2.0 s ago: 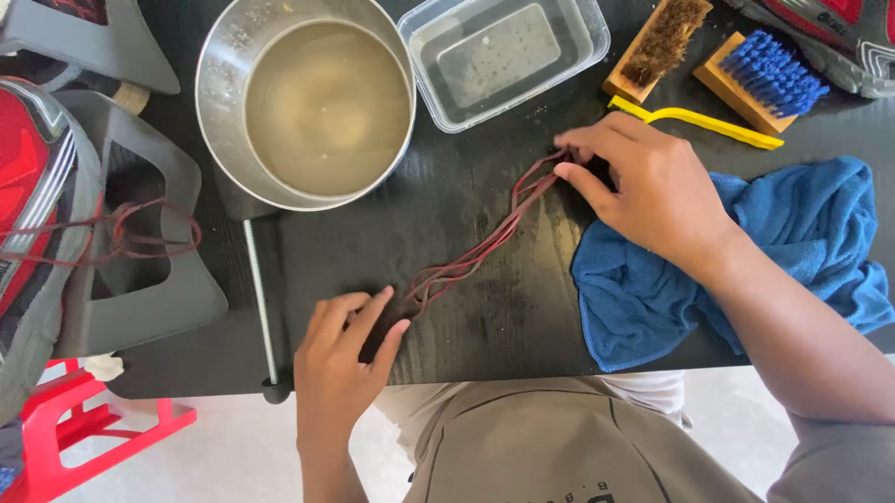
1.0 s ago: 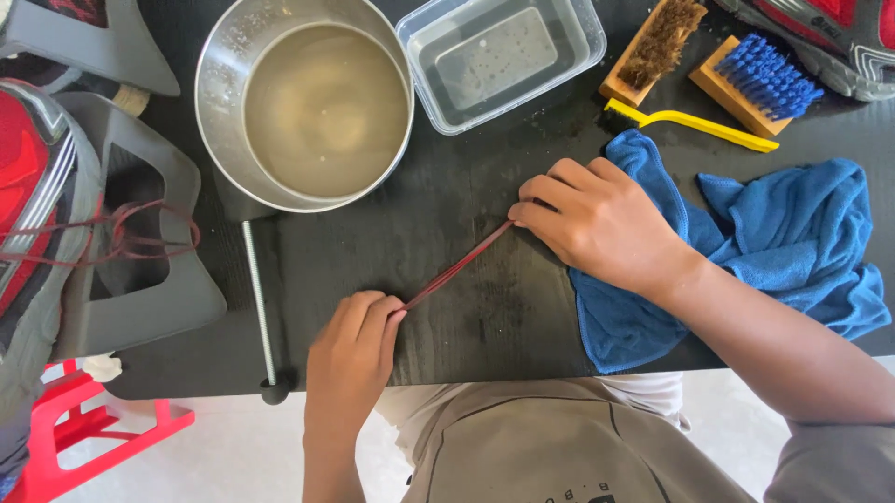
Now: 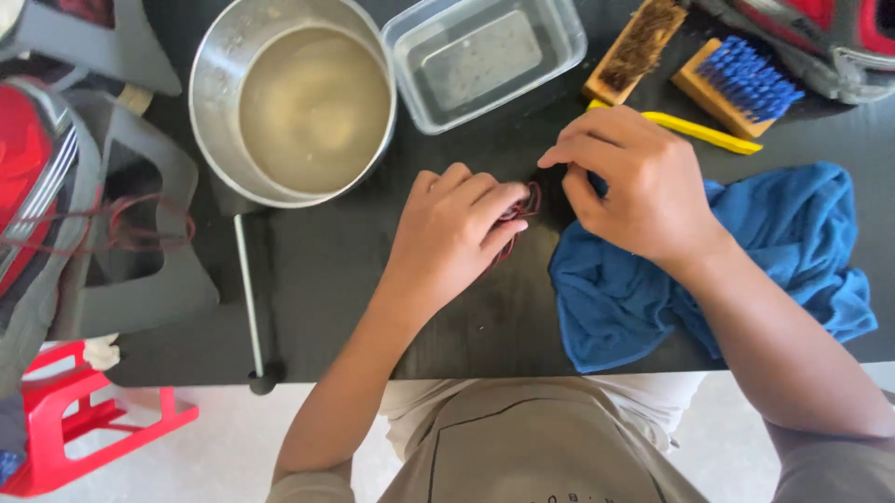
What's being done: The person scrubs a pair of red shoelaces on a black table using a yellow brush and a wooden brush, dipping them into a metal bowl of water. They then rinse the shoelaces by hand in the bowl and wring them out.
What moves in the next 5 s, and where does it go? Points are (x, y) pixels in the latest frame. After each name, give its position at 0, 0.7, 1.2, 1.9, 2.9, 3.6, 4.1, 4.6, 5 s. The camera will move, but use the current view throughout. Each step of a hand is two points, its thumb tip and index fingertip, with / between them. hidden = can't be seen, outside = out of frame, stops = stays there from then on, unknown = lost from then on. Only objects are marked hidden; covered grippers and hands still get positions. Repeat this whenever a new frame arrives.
yellow long-handled brush: (677, 126) (667, 122) (704, 47) (333, 119) (362, 62) (565, 64) (576, 71) (577, 64) (583, 65)
left hand: (515, 216)/(513, 202) (498, 174)/(503, 146) (478, 165)/(482, 151) (480, 176)/(475, 150) (460, 162)/(463, 135) (467, 152)/(461, 106) (455, 141)/(464, 107) (446, 137)/(466, 105) (458, 148)/(469, 115)
right hand: (581, 158)/(548, 163) (683, 139)/(692, 138) (724, 54)/(735, 47) (357, 123)/(342, 116) (409, 71)/(377, 55) (593, 82)/(586, 67) (593, 83)/(585, 68) (604, 80)/(595, 70) (626, 75)/(618, 54)

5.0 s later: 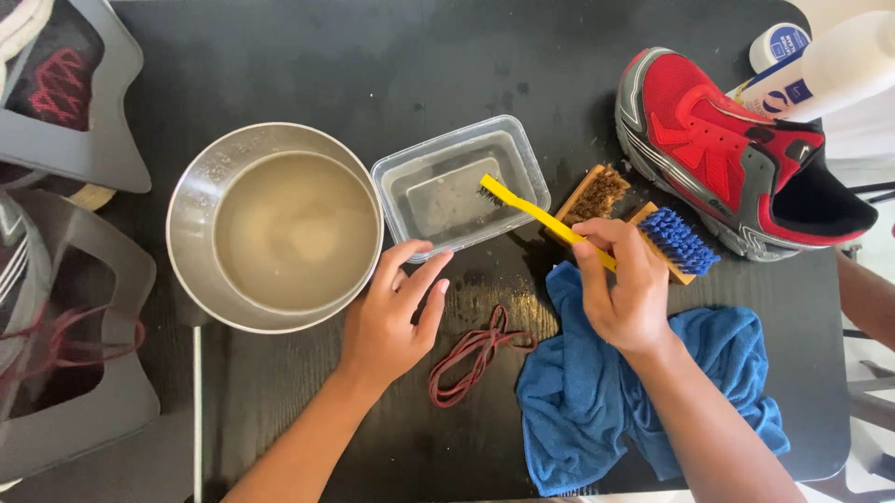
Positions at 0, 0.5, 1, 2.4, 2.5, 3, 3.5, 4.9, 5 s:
dark red shoelace bundle: (477, 355) (477, 355) (477, 355) (454, 350) (454, 350) (450, 349) (447, 347) (453, 341) (454, 339)
yellow long-handled brush: (551, 222) (548, 238) (572, 232) (554, 283) (553, 295) (542, 315) (510, 346) (532, 285) (545, 281)
left hand: (438, 281)/(450, 255) (482, 344)/(481, 314) (473, 422)/(450, 376) (429, 384)/(427, 394) stops
right hand: (586, 237)/(580, 219) (579, 242)/(581, 224) (622, 243)/(594, 229) (534, 270)/(576, 276) (546, 273)/(585, 288) (536, 307)/(571, 300) (479, 356)/(525, 341) (508, 271)/(543, 276) (528, 261)/(567, 278)

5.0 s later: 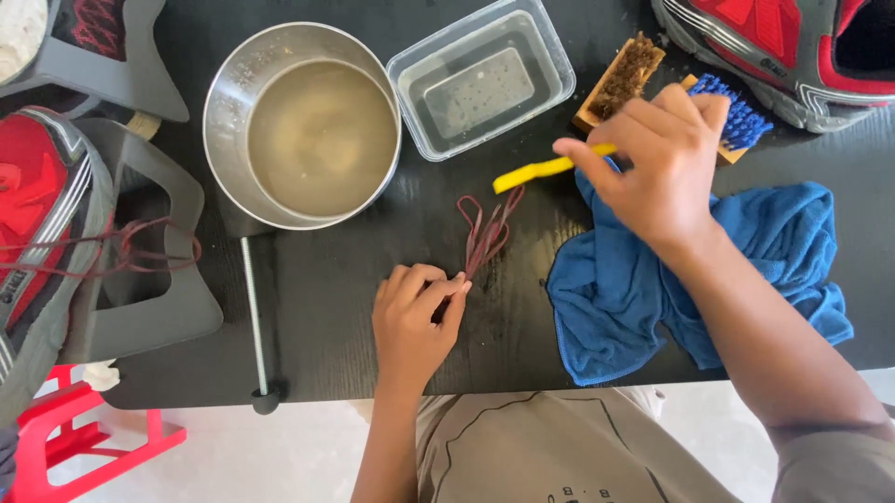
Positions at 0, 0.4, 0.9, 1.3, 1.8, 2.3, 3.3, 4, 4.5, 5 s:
yellow long-handled brush: (572, 161) (573, 152) (550, 197) (558, 201) (541, 226) (529, 239) (569, 169) (552, 212) (567, 203) (547, 216)
right hand: (553, 140)/(596, 153) (548, 129)/(594, 146) (538, 183)/(564, 182) (542, 185)/(567, 187) (513, 226)/(553, 219) (502, 242)/(536, 235) (545, 148)/(584, 161) (531, 200)/(561, 201) (562, 170)/(596, 195) (532, 200)/(562, 203)

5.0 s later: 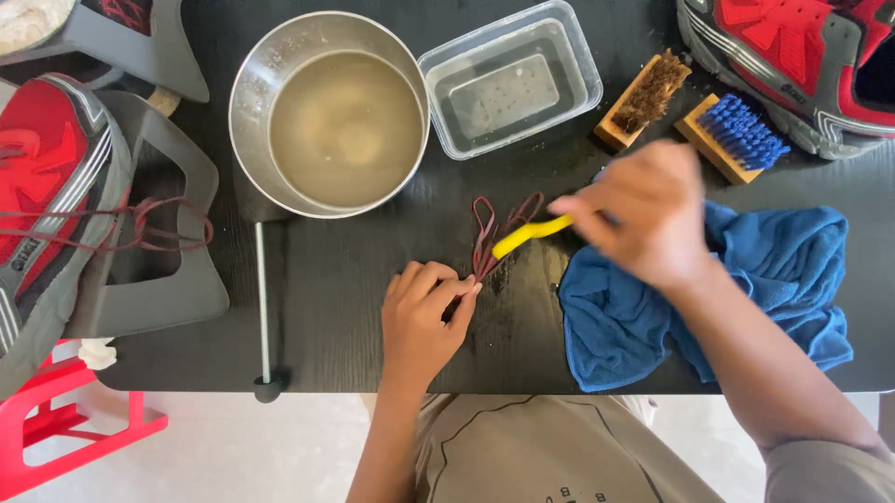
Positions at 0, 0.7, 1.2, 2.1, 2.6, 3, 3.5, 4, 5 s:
yellow long-handled brush: (566, 221) (615, 163) (594, 170) (620, 154) (570, 222) (587, 202) (567, 226) (596, 185) (590, 197)
right hand: (553, 204)/(582, 209) (626, 122)/(650, 160) (602, 154)/(615, 162) (625, 129)/(641, 146) (568, 200)/(574, 210) (583, 184)/(599, 186) (571, 203)/(570, 215) (592, 168)/(608, 171) (576, 191)/(600, 183)

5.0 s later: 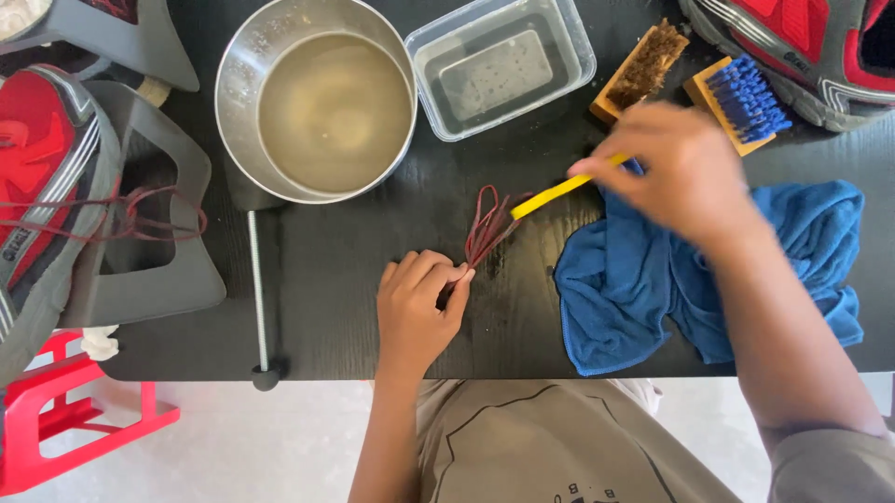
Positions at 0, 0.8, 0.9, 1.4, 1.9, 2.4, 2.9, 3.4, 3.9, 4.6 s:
yellow long-handled brush: (585, 177) (568, 200) (578, 180) (605, 155) (605, 151) (617, 136) (633, 131) (475, 125) (411, 116) (417, 88)
left hand: (465, 268)/(461, 282) (469, 268)/(463, 282) (467, 268)/(461, 282) (466, 267)/(458, 283) (464, 269)/(458, 283) (464, 268)/(457, 285) (465, 272)/(456, 283) (406, 263)/(369, 217) (378, 221)/(354, 180) (391, 239)/(399, 215)
right hand: (570, 171)/(595, 162) (549, 194)/(568, 185) (558, 172)/(581, 167) (595, 137)/(612, 145) (593, 133)/(617, 136) (610, 110)/(631, 125) (639, 99)/(657, 121) (520, 138)/(508, 122) (421, 131)/(430, 118) (452, 91)/(448, 87)

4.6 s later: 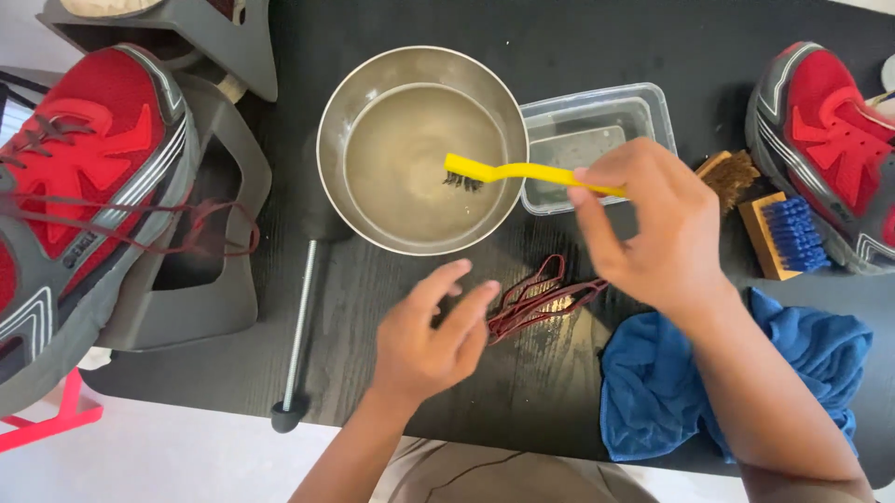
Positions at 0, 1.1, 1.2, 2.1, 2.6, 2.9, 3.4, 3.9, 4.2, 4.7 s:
dark red shoelace bundle: (538, 300) (572, 293) (560, 298) (516, 300) (504, 302) (508, 295) (505, 311) (520, 309) (520, 308) (529, 305)
yellow long-handled brush: (543, 173) (704, 193) (708, 193) (753, 186) (688, 230) (679, 242) (649, 277) (636, 270) (588, 309) (600, 316)
left hand: (472, 306)/(495, 288) (612, 312)/(597, 262) (597, 329)/(580, 251) (508, 289)/(510, 283) (516, 354)/(526, 301) (516, 307)/(523, 284) (507, 366)/(490, 304) (487, 329)/(493, 333) stops
right hand: (577, 184)/(578, 181) (724, 203)/(731, 202) (729, 205)/(736, 204) (780, 207)/(765, 190) (716, 237)/(699, 223) (704, 247)/(690, 238) (652, 270)/(660, 270) (633, 266)/(643, 262) (576, 319)/(597, 304) (594, 318)/(606, 308)

